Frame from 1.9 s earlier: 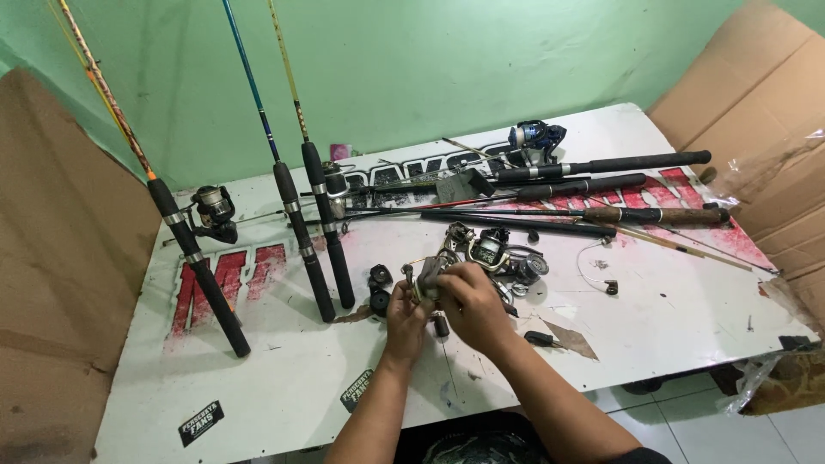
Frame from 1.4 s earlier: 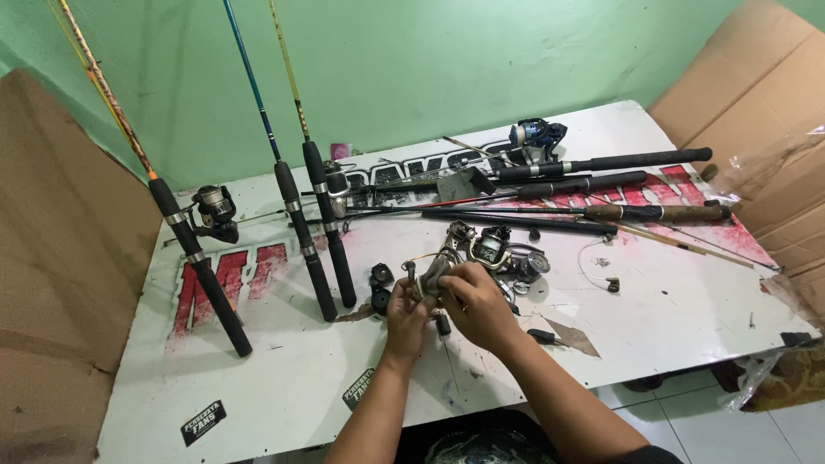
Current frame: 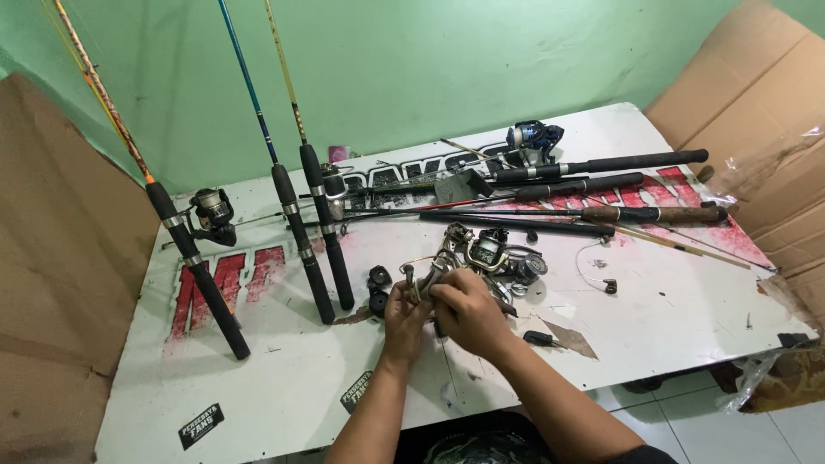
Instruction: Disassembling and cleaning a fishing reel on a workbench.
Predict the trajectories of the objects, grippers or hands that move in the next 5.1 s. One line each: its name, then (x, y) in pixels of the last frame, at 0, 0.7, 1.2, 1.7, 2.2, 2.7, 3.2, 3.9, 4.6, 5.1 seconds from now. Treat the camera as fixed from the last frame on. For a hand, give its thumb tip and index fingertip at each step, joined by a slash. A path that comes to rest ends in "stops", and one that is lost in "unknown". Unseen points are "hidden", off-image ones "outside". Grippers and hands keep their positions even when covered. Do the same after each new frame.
silver fishing reel rotor with bail wire: (419, 287) (428, 286) (434, 288) (429, 288) (434, 282) (436, 283) (434, 284) (430, 282) (428, 291) (428, 293)
gray-brown cleaning cloth: (436, 280) (442, 281) (450, 280) (444, 283) (452, 277) (461, 275) (455, 279) (450, 284) (442, 276) (444, 281)
left hand: (430, 297)/(421, 287) (447, 304)/(427, 295) (444, 303)/(427, 292) (444, 299)/(429, 290) (411, 291)/(425, 280) (424, 294)/(423, 287) (418, 299)/(415, 262) (422, 296)/(419, 268) (419, 299)/(419, 258) (415, 314)/(422, 259)
right hand: (438, 298)/(429, 294) (442, 289)/(435, 281) (453, 286)/(450, 279) (444, 289)/(442, 280) (432, 302)/(445, 275) (450, 290)/(455, 278) (440, 289)/(444, 283) (448, 290)/(450, 277) (443, 289)/(441, 282) (444, 291)/(439, 284)

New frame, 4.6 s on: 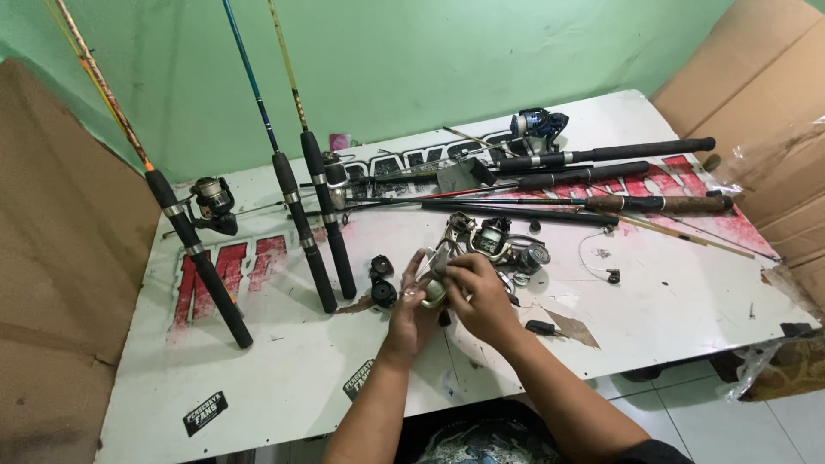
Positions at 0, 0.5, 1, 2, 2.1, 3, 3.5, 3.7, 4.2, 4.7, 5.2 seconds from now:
gray-brown cleaning cloth: (445, 268) (446, 273) (445, 282) (444, 291) (453, 291) (453, 294) (455, 292) (454, 294) (448, 299) (470, 256) (446, 272)
left hand: (422, 292)/(421, 250) (417, 307)/(424, 251) (416, 313)/(419, 255) (423, 315)/(415, 254) (414, 307)/(408, 254) (425, 310)/(408, 254) (429, 313)/(411, 255) (433, 318)/(413, 254) (425, 312)/(408, 252) (418, 306)/(414, 251) (414, 304)/(405, 254)
right hand: (445, 281)/(443, 274) (446, 283)/(442, 276) (442, 288)/(435, 280) (441, 292)/(434, 290) (435, 304)/(428, 306) (435, 305)/(426, 302) (440, 294)/(429, 288) (440, 301)/(431, 300) (446, 298)/(434, 284) (470, 256)/(478, 238) (442, 285)/(441, 274)

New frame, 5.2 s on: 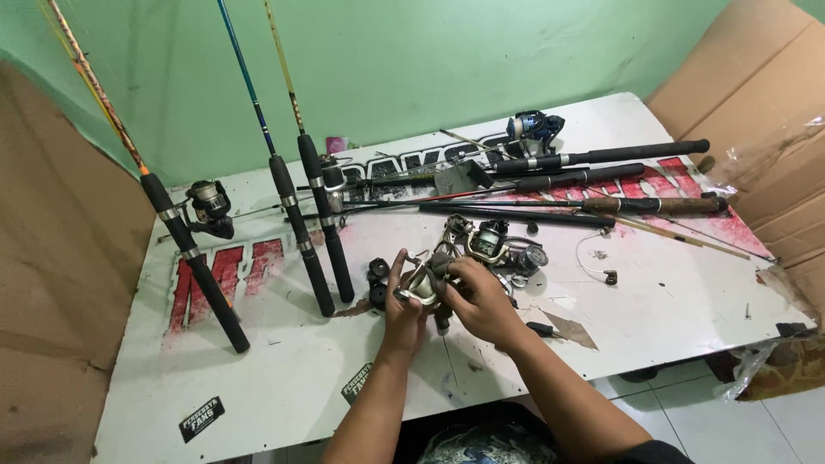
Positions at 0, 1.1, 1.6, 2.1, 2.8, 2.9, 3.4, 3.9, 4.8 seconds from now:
gray-brown cleaning cloth: (443, 272) (449, 290) (434, 281) (437, 287) (446, 295) (446, 292) (439, 288) (437, 287) (444, 277)
left hand: (412, 304)/(402, 254) (424, 316)/(407, 253) (423, 322)/(410, 256) (422, 312)/(400, 253) (431, 311)/(403, 254) (431, 314)/(404, 254) (423, 312)/(401, 252) (423, 307)/(396, 251) (430, 302)/(406, 239)
right hand: (440, 285)/(439, 274) (447, 293)/(445, 280) (441, 301)/(432, 281) (449, 298)/(437, 291) (438, 297)/(430, 287) (436, 298)/(431, 288) (439, 306)/(437, 282) (439, 292)/(435, 274) (445, 281)/(442, 266)

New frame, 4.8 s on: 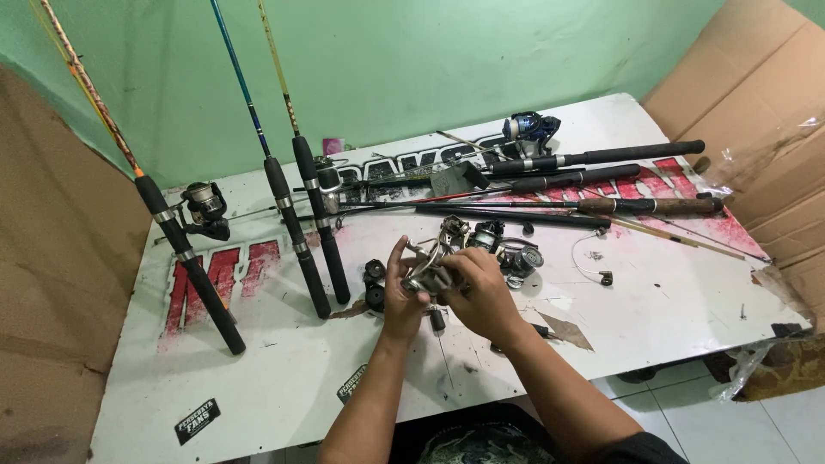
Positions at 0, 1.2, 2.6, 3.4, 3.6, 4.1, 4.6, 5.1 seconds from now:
left hand: (426, 302)/(402, 239) (415, 296)/(416, 238) (416, 299)/(415, 238) (425, 302)/(426, 241) stops
right hand: (441, 282)/(438, 266) (455, 278)/(445, 263) (444, 281)/(444, 260) (456, 272)/(448, 262) (447, 277)/(443, 266) stops

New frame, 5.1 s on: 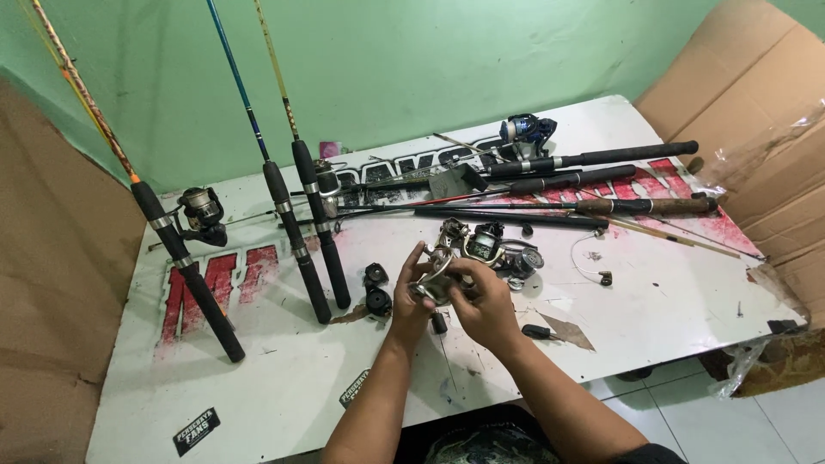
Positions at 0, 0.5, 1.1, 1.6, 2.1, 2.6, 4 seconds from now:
gray-brown cleaning cloth: (450, 280) (444, 284) (442, 284) (436, 288) (433, 285) (446, 281) (448, 280)
right hand: (449, 282)/(443, 268) (446, 283)/(443, 276) (446, 284)/(443, 275) (440, 292)/(437, 285) (438, 286)/(435, 280) (444, 280)/(441, 275) (439, 285)/(439, 267)

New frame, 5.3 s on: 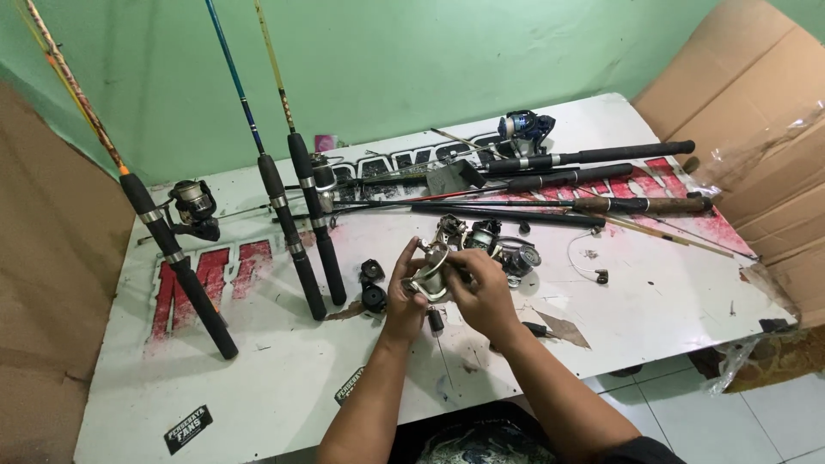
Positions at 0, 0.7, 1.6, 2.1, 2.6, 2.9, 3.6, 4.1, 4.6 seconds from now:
gray-brown cleaning cloth: (450, 271) (446, 270) (432, 283) (436, 281) (437, 280) (436, 280) (437, 284) (437, 277) (447, 271)
right hand: (445, 270)/(442, 260) (450, 273)/(443, 263) (432, 286)/(431, 275) (437, 283)/(437, 274) (441, 284)/(436, 274) (443, 284)/(434, 280) (441, 291)/(430, 284) (436, 285)/(435, 278) (446, 277)/(445, 266)

